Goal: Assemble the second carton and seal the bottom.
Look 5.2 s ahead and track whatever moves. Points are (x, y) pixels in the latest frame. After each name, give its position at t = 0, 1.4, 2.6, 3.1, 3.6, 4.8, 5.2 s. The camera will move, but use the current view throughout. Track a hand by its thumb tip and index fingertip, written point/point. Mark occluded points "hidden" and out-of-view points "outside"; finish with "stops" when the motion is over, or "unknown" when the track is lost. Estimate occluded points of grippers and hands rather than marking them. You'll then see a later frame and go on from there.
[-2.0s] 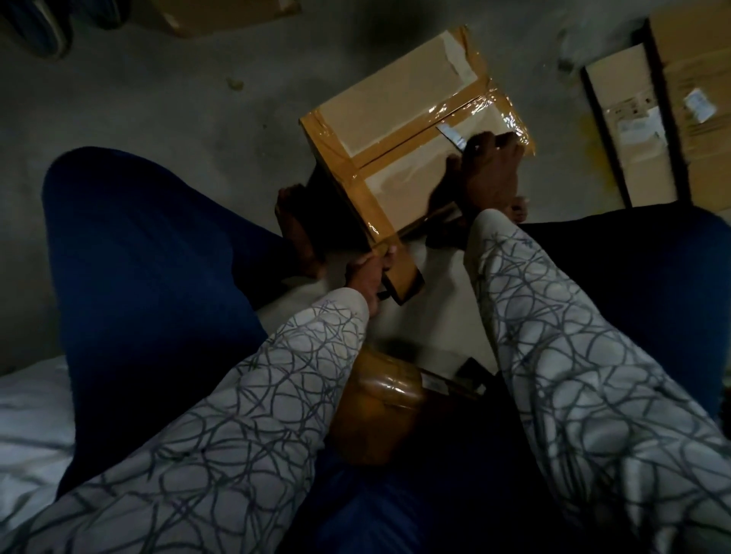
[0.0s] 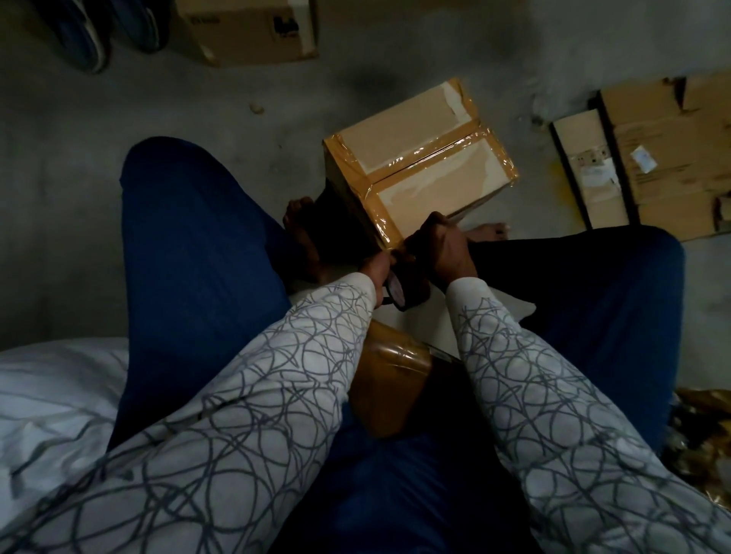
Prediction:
small PICO cardboard carton: (417, 166) (417, 166) (417, 166) (405, 160) (392, 157) (428, 5) (424, 107)
brown packing tape roll: (402, 286) (336, 230) (314, 208) (306, 159) (279, 110) (178, 23) (267, 114)
blue utility knife: hidden (421, 243) (438, 189) (488, 95) (494, 123) (592, 94) hidden
left hand: (398, 262)/(399, 262) (341, 224)/(349, 220) (347, 198)/(344, 199) (359, 124)/(357, 146) (375, 115)/(293, 99) (298, 54)/(223, 26) (353, 115)/(294, 97)
right hand: (412, 243)/(418, 248) (406, 241)/(411, 236) (414, 203)/(423, 188) (450, 110)/(482, 98) (459, 104)/(467, 124) (584, 77)/(569, 83) (500, 131)/(498, 140)

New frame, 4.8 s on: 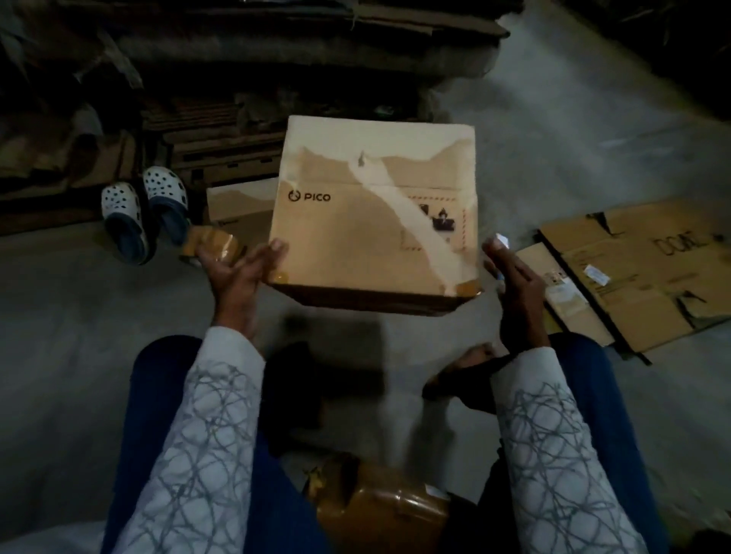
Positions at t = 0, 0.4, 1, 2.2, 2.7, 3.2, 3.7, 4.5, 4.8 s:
small PICO cardboard carton: (377, 215) (389, 268) (370, 303) (374, 313) (376, 304) (376, 302) (375, 306) stops
brown packing tape roll: (212, 246) (271, 289) (263, 291) (277, 318) (306, 316) (336, 314) (302, 283) (354, 271) (354, 285)
blue utility knife: (500, 254) hidden hidden hidden hidden (403, 323) (402, 324) (396, 341) (396, 341)
left hand: (292, 253)/(242, 240) (335, 283)/(291, 274) (286, 252)/(294, 274) (316, 305)/(313, 312) (352, 320)/(318, 300) (360, 358)/(349, 311) (350, 329)/(312, 296) (385, 323)/(350, 280) (379, 335)/(358, 296)
right hand: (488, 247)/(486, 247) (448, 281)/(451, 285) (441, 313)/(451, 303) (464, 300)/(446, 310) (394, 324)/(417, 323) (399, 336)/(398, 324) (380, 361)/(398, 323) (370, 363)/(391, 339) (373, 364)/(391, 339)

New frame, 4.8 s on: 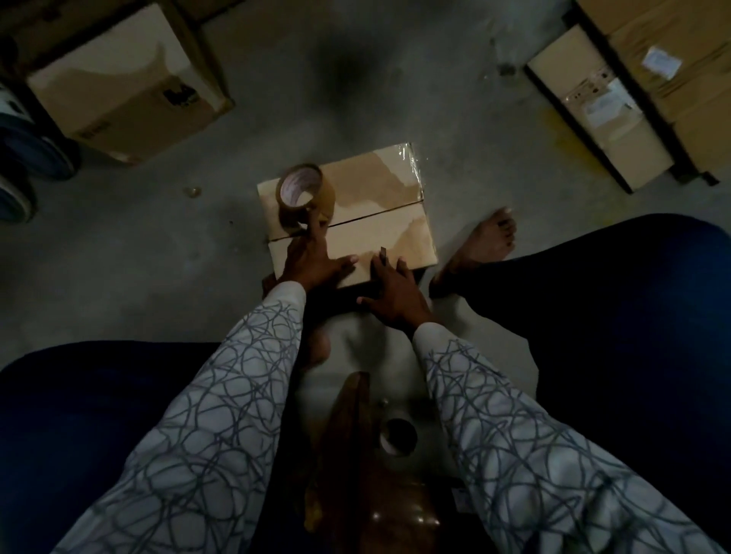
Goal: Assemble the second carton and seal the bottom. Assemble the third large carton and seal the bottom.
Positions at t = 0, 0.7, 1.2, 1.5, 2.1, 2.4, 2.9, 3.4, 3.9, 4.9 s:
small PICO cardboard carton: (348, 223) (351, 226) (351, 233) (347, 184) (275, 35) (259, 12) (249, 24) stops
brown packing tape roll: (305, 195) (275, 193) (252, 319) (244, 253) (205, 127) (198, 109) (236, 117) (331, 209) (606, 190) outside
blue utility knife: (384, 258) (399, 259) (378, 165) (366, 113) (345, 17) outside (346, 75) (475, 231) outside outside
left hand: (359, 258)/(316, 207) (316, 239)/(276, 210) (305, 297)/(286, 285) (290, 245)/(284, 232) (237, 107)/(227, 97) (216, 90)/(211, 83) (255, 122)/(249, 115) (371, 224)/(347, 181) (722, 243)/(626, 131) outside
right hand: (360, 299)/(376, 255) (390, 273)/(387, 258) (407, 266)/(433, 260) (390, 211)/(410, 203) (310, 30)/(328, 26) (284, 3)/outside (320, 95)/(347, 54) (423, 244)/(449, 201) outside outside

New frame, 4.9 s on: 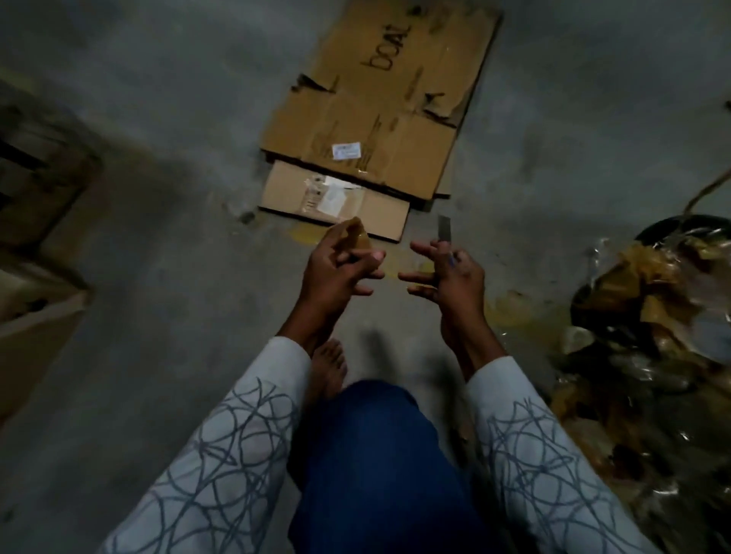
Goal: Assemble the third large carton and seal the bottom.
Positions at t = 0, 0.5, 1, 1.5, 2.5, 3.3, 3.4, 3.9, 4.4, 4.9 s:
brown packing tape roll: (352, 240) (351, 209) (294, 239) outside outside outside outside outside outside outside
blue utility knife: (447, 243) (449, 199) (411, 152) (220, 316) outside outside outside (272, 476) outside outside
large boAt cardboard carton: (383, 91) (383, 91) (344, 101) (247, 229) (149, 453) (171, 440) (171, 433) (125, 443) (88, 486) outside
left hand: (380, 255)/(358, 224) (383, 225)/(362, 198) (325, 247)/(311, 225) outside outside outside outside outside outside outside
right hand: (442, 242)/(432, 250) (412, 189)/(427, 207) (372, 165)/(394, 161) (189, 352)/(215, 323) outside outside outside (195, 524)/(244, 486) outside outside

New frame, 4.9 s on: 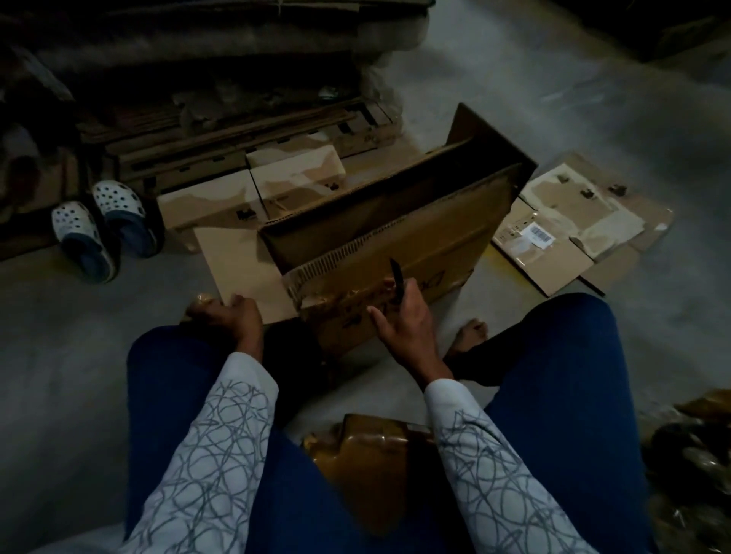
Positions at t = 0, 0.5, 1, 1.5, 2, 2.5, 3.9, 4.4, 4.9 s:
brown packing tape roll: (203, 310) (196, 292) (216, 286) (216, 285) (186, 260) (212, 243) (222, 191) (242, 239) (254, 258)
blue utility knife: (397, 281) (370, 261) (353, 278) (315, 208) (313, 217) (377, 281) (366, 266) (365, 257) (432, 218)
large boAt cardboard carton: (383, 240) (379, 229) (374, 219) (371, 214) (371, 209) (382, 229) (393, 219) (387, 219) (372, 223)
left hand: (240, 306)/(208, 299) (255, 280)/(204, 275) (259, 281)/(229, 273) (258, 280)/(230, 275) (254, 261)/(214, 243) (276, 257)/(251, 229) (270, 184)/(227, 190) (293, 232)/(263, 218) (328, 280)/(292, 259)
right hand: (370, 305)/(389, 285) (367, 296)/(374, 271) (358, 300)/(365, 268) (312, 243)/(326, 202) (305, 240)/(325, 223) (363, 307)/(374, 292) (358, 289)/(371, 278) (358, 281)/(371, 271) (416, 234)/(432, 227)

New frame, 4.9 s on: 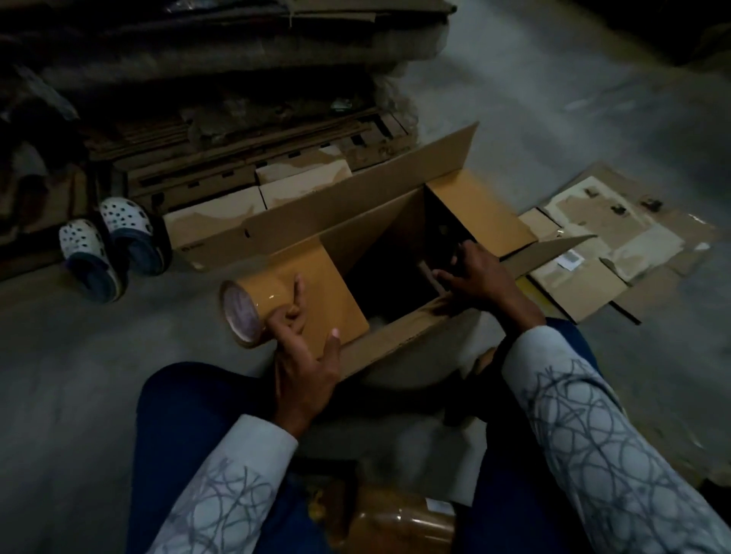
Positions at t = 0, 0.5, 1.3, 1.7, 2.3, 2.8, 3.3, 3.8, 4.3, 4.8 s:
brown packing tape roll: (255, 307) (258, 297) (252, 294) (207, 285) (201, 246) (256, 263) (274, 292) (283, 297) (281, 312) (280, 286)
blue utility knife: (456, 254) (444, 263) (422, 280) (379, 329) (373, 334) (368, 322) (374, 322) (414, 300) (523, 217) (549, 250)
large boAt cardboard carton: (388, 263) (394, 263) (383, 268) (380, 263) (376, 259) (384, 257) (391, 263) (401, 271) (402, 262) (415, 260)
left hand: (337, 330)/(298, 308) (321, 320)/(286, 296) (338, 340)/(286, 291) (306, 310)/(234, 257) (283, 257)/(220, 225) (317, 300)/(264, 256) (361, 367)/(297, 285) (341, 365)/(300, 300) (338, 357)/(305, 314) (338, 320)/(302, 281)
right hand: (437, 271)/(456, 263) (459, 275)/(480, 257) (406, 303)/(418, 279) (377, 366)/(388, 330) (375, 360)/(382, 336) (365, 341)/(376, 319) (369, 350)/(376, 320) (411, 330)/(418, 293) (491, 245)/(526, 235) (500, 268)/(543, 263)

